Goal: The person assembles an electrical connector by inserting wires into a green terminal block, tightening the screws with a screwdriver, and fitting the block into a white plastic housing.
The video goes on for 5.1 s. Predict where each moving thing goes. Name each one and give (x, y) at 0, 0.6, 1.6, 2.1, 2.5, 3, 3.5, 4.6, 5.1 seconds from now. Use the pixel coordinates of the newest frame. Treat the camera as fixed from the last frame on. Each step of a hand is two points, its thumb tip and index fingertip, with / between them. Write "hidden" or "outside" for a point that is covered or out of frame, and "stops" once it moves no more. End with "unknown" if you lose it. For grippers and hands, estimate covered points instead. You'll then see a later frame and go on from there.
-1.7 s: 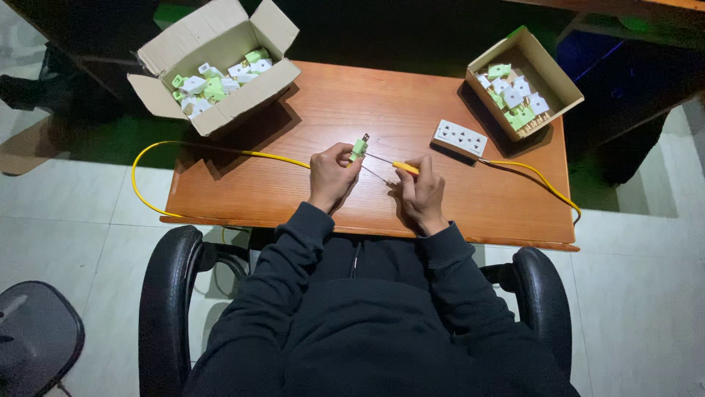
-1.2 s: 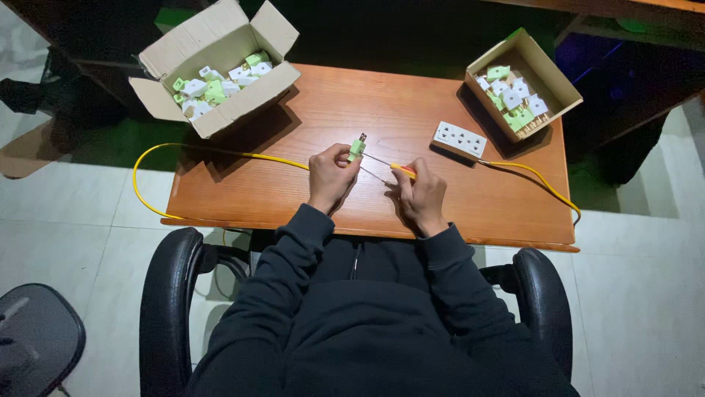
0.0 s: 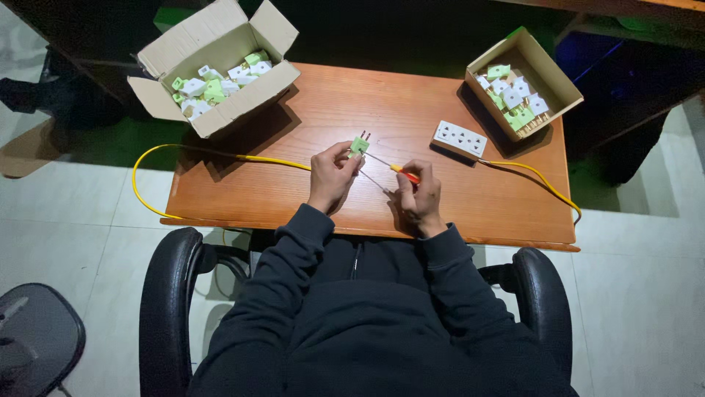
yellow and red screwdriver: (395, 168) (399, 167) (397, 167) (413, 165) (396, 126) stops
white power strip: (459, 139) (459, 139) (459, 139) (459, 139) (459, 139) (459, 138) (428, 162) (405, 169) (404, 169)
green plug shell half: (358, 147) (358, 147) (357, 149) (357, 148) (350, 141) (352, 142) (383, 155) hidden (355, 197)
green plug shell half: (360, 147) (361, 147) (361, 149) (361, 148) (352, 141) (353, 142) (385, 154) hidden (384, 162)
yellow cable with plug prongs: (267, 160) (267, 159) (267, 158) (267, 155) (264, 153) (267, 153) (287, 152) stops
left hand: (354, 157)/(355, 144) (354, 156)/(353, 142) (359, 161)/(355, 150) (362, 159)/(356, 145) (345, 153)/(347, 128) (350, 152)/(346, 127) (382, 164)/(383, 146) (385, 166)/(399, 142) (361, 202)/(356, 187)
right hand: (399, 173)/(406, 167) (402, 174)/(406, 167) (396, 170)/(410, 168) (405, 162)/(411, 160) (395, 140)/(400, 140) (459, 149)/(483, 122) (431, 180)/(439, 149) (406, 189)/(411, 153) (409, 188)/(412, 151)

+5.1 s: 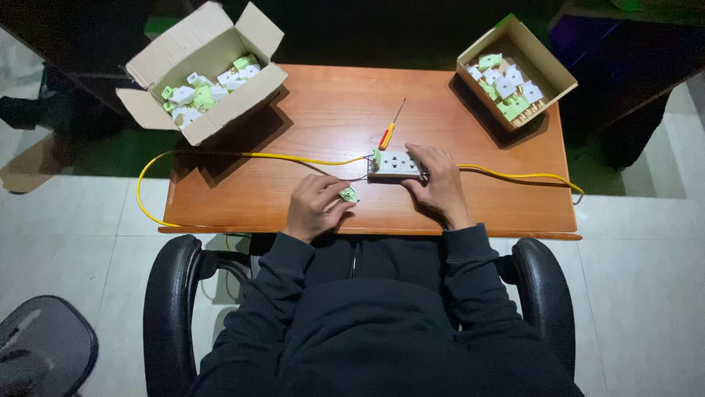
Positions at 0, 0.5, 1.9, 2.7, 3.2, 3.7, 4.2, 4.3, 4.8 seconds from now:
white power strip: (397, 164) (397, 163) (393, 165) (389, 165) (394, 153) (376, 146) stops
green plug shell half: (348, 195) hidden hidden (351, 154) (336, 156) (326, 165) (342, 169) (342, 169) (353, 172)
green plug shell half: (377, 159) (377, 159) (376, 156) (391, 147) (394, 137) (363, 181) (370, 165) stops
yellow cable with plug prongs: (281, 157) (281, 157) (279, 156) (273, 161) (263, 161) stops
left hand: (354, 200)/(349, 185) (365, 188)/(365, 180) (371, 163)/(367, 155) (366, 156)/(364, 152) (346, 161)/(346, 147) (338, 172)/(330, 140) (348, 170)/(349, 163) (350, 171)/(354, 166) (350, 170)/(352, 158)
right hand: (403, 183)/(404, 146) (403, 184)/(404, 147) (373, 167)/(374, 147) (385, 155)/(390, 136) (392, 147)/(396, 128) (362, 191)/(365, 174) (360, 179)/(363, 158) (362, 175)/(368, 151) (358, 179)/(364, 157)

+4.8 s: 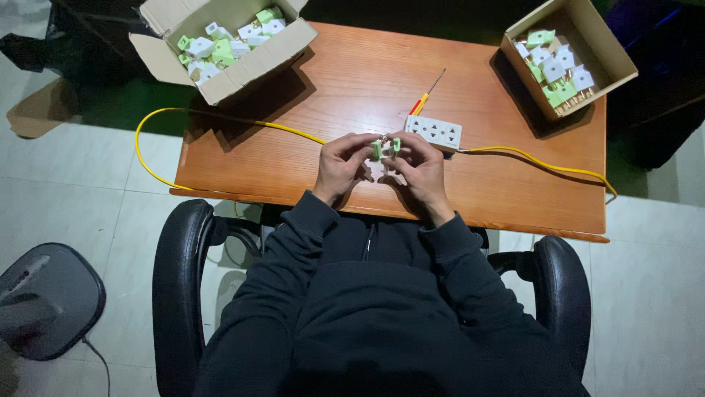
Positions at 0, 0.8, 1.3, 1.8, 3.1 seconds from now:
green plug shell half: (377, 150) (382, 145) (381, 164) (380, 164) (371, 164)
green plug shell half: (395, 147) (391, 144) (413, 140) (413, 144) (407, 141)
left hand: (374, 147)/(378, 134) (378, 152)/(380, 145) (375, 160)/(375, 156) (368, 152)/(368, 149) (378, 176)/(380, 146)
right hand: (381, 158)/(390, 135) (388, 155)/(393, 135) (406, 150)/(415, 132) (413, 149)/(420, 138) (386, 163)/(383, 164)

